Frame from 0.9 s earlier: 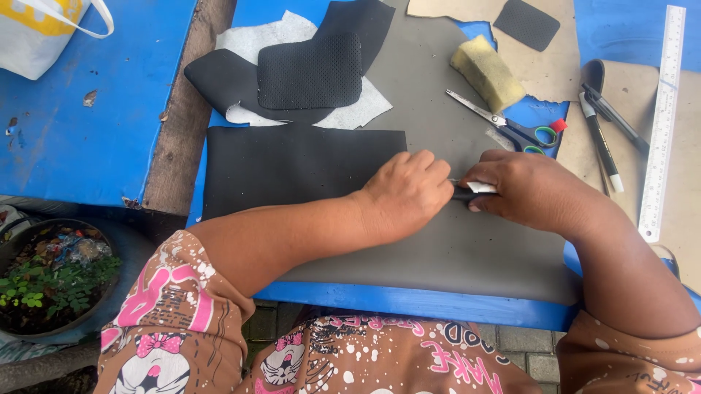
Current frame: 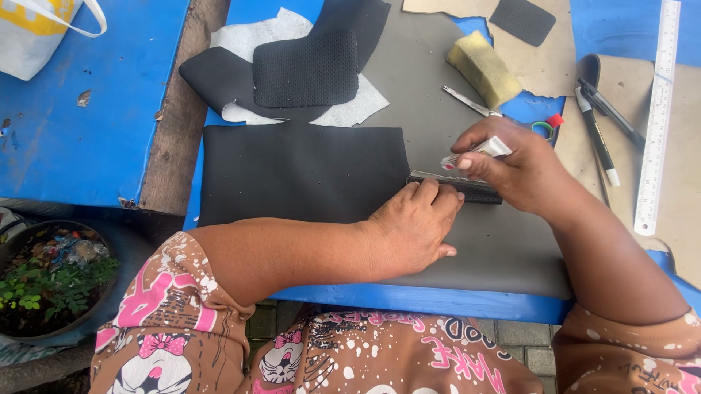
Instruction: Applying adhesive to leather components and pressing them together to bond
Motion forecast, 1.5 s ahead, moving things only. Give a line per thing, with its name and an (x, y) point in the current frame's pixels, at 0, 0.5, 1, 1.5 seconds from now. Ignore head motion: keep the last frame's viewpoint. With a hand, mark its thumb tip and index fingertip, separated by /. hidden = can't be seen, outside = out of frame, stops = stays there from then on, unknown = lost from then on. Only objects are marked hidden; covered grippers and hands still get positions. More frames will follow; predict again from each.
small white glue tube: (482, 152) (481, 161) (480, 166) (472, 169)
left hand: (449, 251)/(447, 199) (453, 254)/(440, 208) (425, 183)/(434, 201) (440, 185)/(450, 174)
right hand: (455, 164)/(455, 151) (461, 169)/(464, 170) (464, 197)/(467, 169) (467, 194)/(465, 170)

